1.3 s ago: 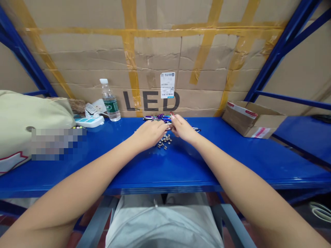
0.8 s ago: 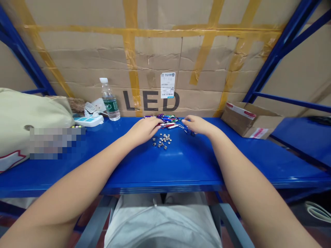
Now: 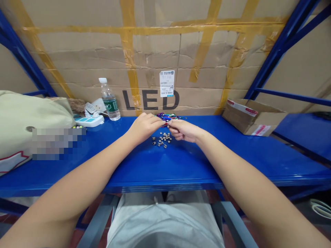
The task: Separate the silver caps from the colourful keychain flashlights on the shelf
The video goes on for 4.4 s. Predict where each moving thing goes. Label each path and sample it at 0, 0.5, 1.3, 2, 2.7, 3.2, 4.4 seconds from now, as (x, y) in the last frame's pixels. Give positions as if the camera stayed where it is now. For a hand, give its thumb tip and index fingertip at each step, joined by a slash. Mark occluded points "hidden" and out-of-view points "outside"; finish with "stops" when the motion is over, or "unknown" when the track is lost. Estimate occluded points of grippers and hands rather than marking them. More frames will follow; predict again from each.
red keychain flashlight: (163, 124) (160, 123) (159, 125) (152, 129) (144, 130) (144, 129) hidden
left hand: (162, 125)/(164, 124) (163, 121)/(162, 126) (162, 119)/(159, 131) (158, 134)/(158, 133) (142, 131)/(143, 130) (140, 128)/(139, 124) (167, 125)/(165, 125)
right hand: (166, 122)/(172, 127) (167, 121)/(170, 124) (167, 121)/(168, 126) (170, 129)/(173, 133) (154, 147)/(153, 147) (163, 131)/(161, 131) (174, 119)/(172, 121)

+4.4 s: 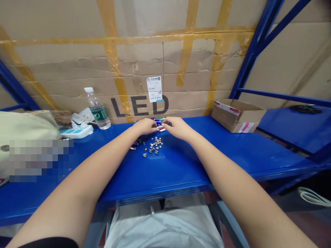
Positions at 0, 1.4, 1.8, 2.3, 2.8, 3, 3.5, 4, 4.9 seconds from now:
red keychain flashlight: (161, 130) (155, 126) (149, 128) (150, 125) (153, 126) (153, 127) (147, 134) (150, 130) (153, 129)
red carabiner clip: hidden (162, 124) (157, 126) (157, 124) (158, 124) (159, 123) (179, 130) hidden hidden
silver cap: hidden hidden hidden hidden hidden hidden (152, 133) (155, 130) (157, 129)
left hand: (158, 130)/(156, 130) (159, 129)/(158, 132) (155, 128)/(151, 133) (152, 122)/(151, 129) (154, 123)/(151, 130) (154, 125)/(153, 130) (153, 134)/(149, 138) (153, 132)/(154, 131) (156, 131)/(154, 136)
right hand: (164, 124)/(162, 126) (160, 120)/(159, 121) (158, 124)/(154, 127) (160, 123)/(155, 121) (158, 126)/(160, 130) (157, 126)/(158, 129) (179, 129)/(182, 132) (156, 129)/(157, 135) (156, 128)/(160, 132)

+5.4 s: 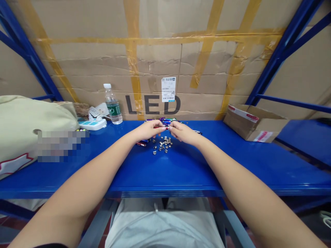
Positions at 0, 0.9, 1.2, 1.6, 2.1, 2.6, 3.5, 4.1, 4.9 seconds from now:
red keychain flashlight: (163, 127) (163, 130) (157, 133) (155, 127) (145, 133) hidden hidden hidden hidden
silver keychain flashlight: hidden hidden hidden hidden hidden hidden (170, 125) (156, 131) (158, 130)
left hand: (166, 129)/(163, 131) (165, 125)/(161, 135) (164, 137)/(161, 138) (158, 128)/(160, 128) (140, 130)/(147, 132) (155, 136)/(151, 138) (172, 122)/(170, 123) (158, 131)/(164, 129) (158, 131)/(162, 129)
right hand: (169, 127)/(171, 131) (169, 129)/(171, 132) (170, 134)/(173, 136) (171, 134)/(172, 137) (154, 153)/(154, 153) (163, 135)/(162, 136) (173, 126)/(171, 125) (165, 134)/(168, 135) (166, 135)/(168, 135)

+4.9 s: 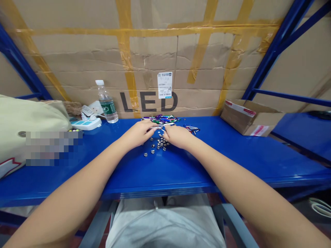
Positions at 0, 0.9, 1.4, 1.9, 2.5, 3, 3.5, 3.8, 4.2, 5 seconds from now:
silver keychain flashlight: (156, 128) (158, 128) (157, 129) (160, 128) (158, 131) (160, 131) (158, 130) (158, 129) (158, 126) (152, 134)
silver carabiner clip: (164, 128) (165, 123) (164, 125) (176, 117) (182, 120) hidden hidden hidden hidden hidden
left hand: (156, 129)/(160, 127) (158, 131)/(164, 127) (157, 132)/(162, 129) (159, 131)/(163, 128) (158, 131)/(161, 129) (159, 133)/(163, 130) (159, 131)/(160, 130) (157, 127)/(156, 136) (159, 127)/(159, 131) (155, 136)/(156, 135)
right hand: (163, 132)/(166, 132) (166, 124)/(167, 130) (166, 126)/(168, 131) (176, 119)/(178, 125) (181, 121)/(183, 126) (165, 127)/(169, 135) (165, 126)/(167, 134) (164, 125)/(167, 133) (165, 121)/(168, 130) (163, 133)/(168, 139)

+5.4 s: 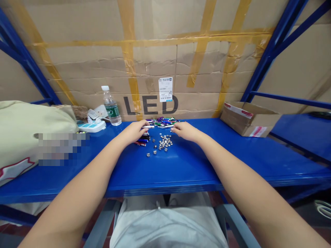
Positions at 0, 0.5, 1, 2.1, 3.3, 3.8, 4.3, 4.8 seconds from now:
left hand: (148, 129)/(150, 127) (143, 128)/(146, 129) (145, 129)/(148, 130) (152, 123)/(154, 122) (161, 128)/(163, 125) stops
right hand: (171, 129)/(174, 133) (162, 137)/(161, 138) (167, 128)/(162, 125) (181, 123)/(180, 122) (161, 132)/(160, 131) (164, 128)/(169, 134) (166, 125)/(166, 131) (166, 126)/(167, 129)

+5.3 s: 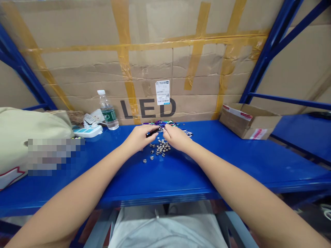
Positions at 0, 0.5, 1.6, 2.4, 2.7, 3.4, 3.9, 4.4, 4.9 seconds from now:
black keychain flashlight: (153, 132) (156, 141) (157, 136) (158, 133) (157, 134) (155, 141) (146, 135) (142, 136) (142, 136)
black carabiner clip: (163, 127) (174, 118) hidden hidden hidden hidden hidden hidden hidden
silver cap: hidden (162, 142) (162, 136) (163, 133) (160, 131) (165, 133) hidden hidden hidden
left hand: (157, 134)/(161, 128) (160, 143)/(163, 142) (159, 137)/(162, 133) (161, 134)/(161, 137) (159, 130)/(159, 142) (154, 142)/(159, 142) (145, 136)/(150, 134) (141, 137)/(145, 137) (146, 131)/(147, 131)
right hand: (163, 130)/(164, 134) (173, 120)/(173, 126) (162, 134)/(165, 138) (162, 132)/(166, 136) (162, 132)/(165, 137) (165, 134)/(169, 138) (164, 137)/(164, 140) (154, 149)/(154, 150) (161, 136)/(160, 137)

